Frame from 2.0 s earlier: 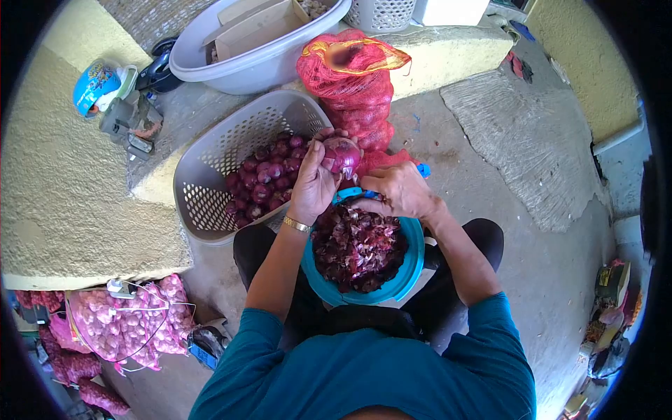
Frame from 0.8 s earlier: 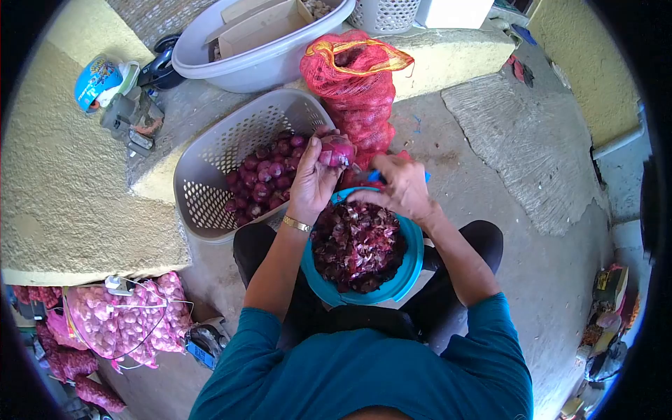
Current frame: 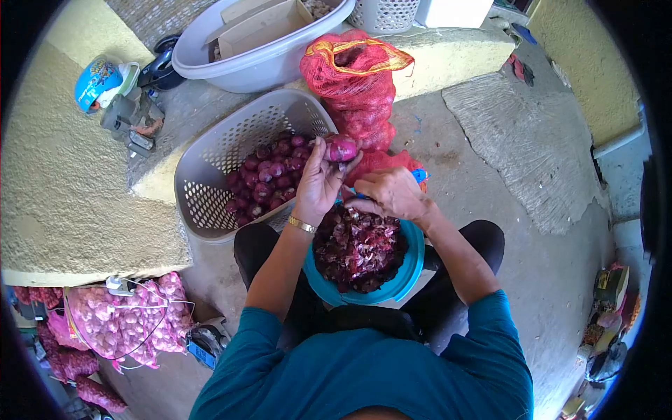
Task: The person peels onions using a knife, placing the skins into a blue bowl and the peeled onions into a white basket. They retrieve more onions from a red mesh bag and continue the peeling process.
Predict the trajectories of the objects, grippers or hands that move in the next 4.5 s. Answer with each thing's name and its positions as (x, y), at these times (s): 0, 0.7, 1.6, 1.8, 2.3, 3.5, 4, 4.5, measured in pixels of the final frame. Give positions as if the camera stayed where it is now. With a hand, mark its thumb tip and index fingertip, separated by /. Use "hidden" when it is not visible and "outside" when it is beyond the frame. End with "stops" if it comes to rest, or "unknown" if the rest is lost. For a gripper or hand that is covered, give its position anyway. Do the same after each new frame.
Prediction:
blue utility knife: (364, 193) (374, 188) (379, 164) (381, 157) (374, 150) (378, 161) (392, 154) (388, 155)
left hand: (315, 141)/(338, 135) (313, 138)/(340, 132) (301, 140)/(345, 132) (306, 139)/(347, 132) (316, 144)/(355, 136) (322, 151)/(356, 139) (323, 150)/(355, 136) (344, 156)/(350, 130)
right hand: (353, 204)/(369, 188) (360, 199)/(375, 185) (370, 170)/(380, 164) (371, 163)/(383, 163) (366, 154)/(377, 158) (361, 162)/(371, 163) (362, 156)/(374, 148) (364, 159)/(368, 152)

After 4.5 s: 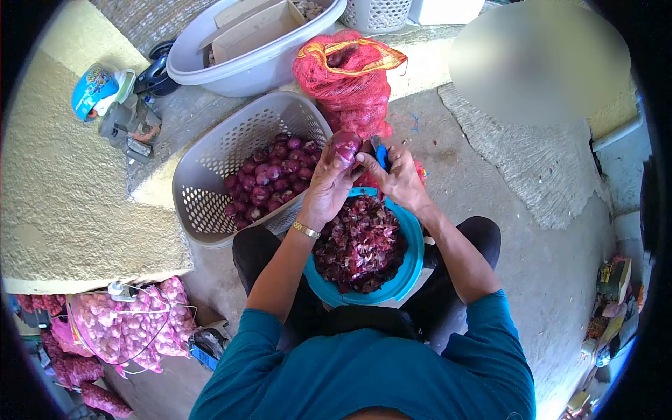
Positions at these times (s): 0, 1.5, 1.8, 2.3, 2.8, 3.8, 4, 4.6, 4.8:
large purple onion: (344, 148) (317, 149) (333, 155) (339, 162) (342, 165) (342, 154) (343, 151) (334, 150) (341, 152)
blue utility knife: (381, 155) (371, 192) (384, 170) (380, 162) (377, 165) (379, 159) (389, 153) (373, 163) (377, 145)
left hand: (336, 158)/(343, 132) (299, 138)/(312, 133) (312, 144)/(327, 136) (331, 148)/(334, 142) (333, 147)/(334, 144) (318, 146)/(334, 140) (321, 146)/(333, 136) (316, 144)/(327, 129) (321, 145)/(332, 129)
right hand: (357, 160)/(362, 153) (351, 206)/(356, 193) (352, 189)/(357, 172) (354, 170)/(364, 162) (356, 169)/(365, 164) (350, 168)/(359, 150) (355, 160)/(363, 145) (361, 172)/(369, 168) (375, 143)/(380, 150)

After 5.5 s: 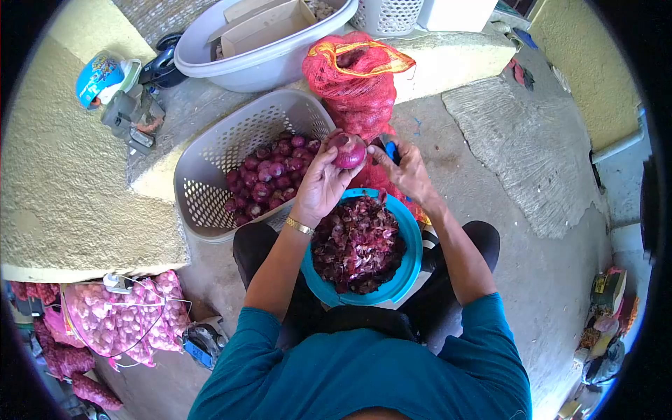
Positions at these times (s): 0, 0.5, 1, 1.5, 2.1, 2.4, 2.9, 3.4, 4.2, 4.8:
large purple onion: (348, 150) (344, 161) (340, 166) (340, 167) (338, 165) (345, 168) (344, 168) (344, 167) (343, 157) (348, 167)
blue utility knife: (392, 151) (385, 149) (373, 162) (370, 168) (370, 192) (374, 168) (375, 166) (374, 173) (375, 186) (380, 160)
left hand: (328, 145)/(342, 130) (318, 145)/(341, 139) (325, 150)/(345, 148) (326, 151)/(345, 151) (315, 145)/(345, 150) (321, 149)/(350, 153) (318, 148)/(348, 153) (318, 148)/(348, 156) (322, 143)/(352, 148) (333, 149)/(358, 156)
right hand: (368, 154)/(374, 151) (375, 148)/(380, 148) (358, 177)/(372, 158) (356, 179)/(368, 165) (356, 200)/(368, 188) (357, 181)/(374, 164) (357, 182)/(375, 163) (357, 184)/(373, 167) (361, 201)/(376, 182) (359, 184)/(379, 158)

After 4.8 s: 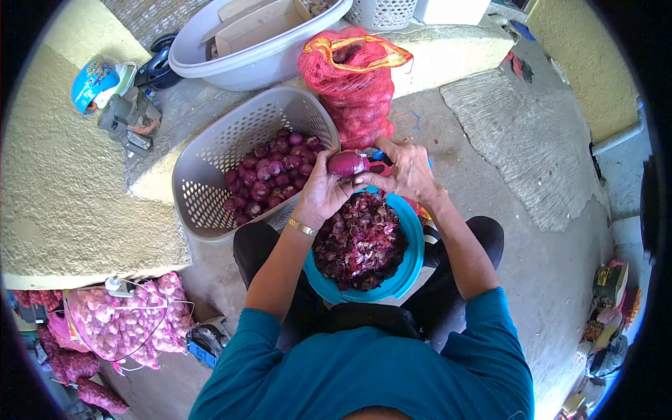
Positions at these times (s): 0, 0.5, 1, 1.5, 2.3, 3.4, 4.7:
right hand: (358, 181)/(378, 154) (357, 182)/(376, 158) (364, 184)/(383, 167) (360, 185)/(382, 158) (357, 179)/(380, 156) (361, 167)/(385, 154) (357, 171)/(377, 152)

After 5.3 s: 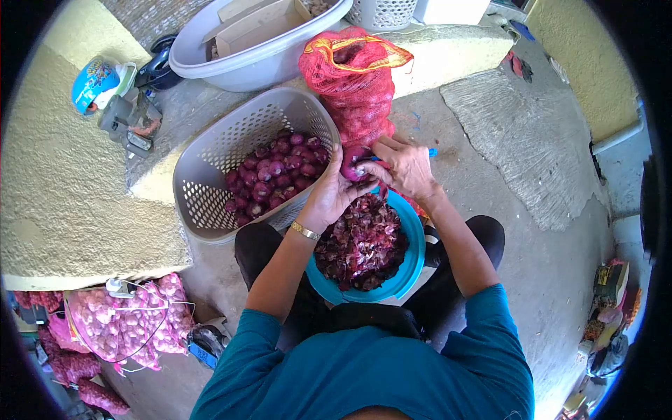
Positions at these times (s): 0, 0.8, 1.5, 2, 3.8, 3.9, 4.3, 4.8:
large purple onion: (356, 163) (353, 156) (338, 147) (344, 155) hidden hidden hidden hidden
blue utility knife: (378, 159) (392, 152) (400, 144) (396, 155) (407, 161) (407, 157) (416, 141) (391, 156)
small reddish onion: hidden hidden hidden hidden hidden (361, 57) (365, 141) (365, 159)
left hand: (331, 146)/(364, 153) (333, 143)/(361, 146) (356, 162)/(324, 122) (362, 171)/(345, 131) (355, 57)/(351, 47) (361, 65)/(360, 48) (362, 146)/(366, 126) (346, 146)/(362, 148)
right hand: (362, 168)/(383, 157) (369, 155)/(376, 141) (377, 144)/(376, 137) (366, 148)/(365, 145) (399, 160)/(404, 158) (404, 155)/(406, 156) (411, 146)/(407, 141) (370, 175)/(392, 153)

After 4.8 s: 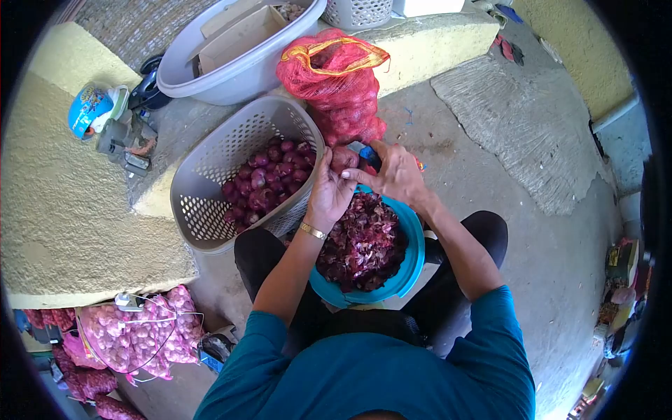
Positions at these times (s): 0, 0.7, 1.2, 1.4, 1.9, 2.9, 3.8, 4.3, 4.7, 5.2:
small reddish onion: (344, 160) (349, 161) (344, 154) (341, 153) (340, 154) (342, 165) (328, 156) (343, 160) stops
left hand: (324, 148)/(340, 149) (352, 166)/(356, 152) (353, 163)/(350, 148) (355, 162)/(343, 147) (351, 158)/(349, 151) (356, 180)/(346, 156) (314, 146)/(336, 141) (322, 150)/(342, 147) stops
right hand: (348, 175)/(370, 151) (364, 169)/(365, 158) (381, 165)/(383, 159) (375, 166)/(378, 161) (378, 164)/(375, 153) (359, 169)/(368, 167) (372, 155)/(375, 159) (348, 172)/(370, 152) (340, 180)/(370, 155) (339, 180)/(370, 157)

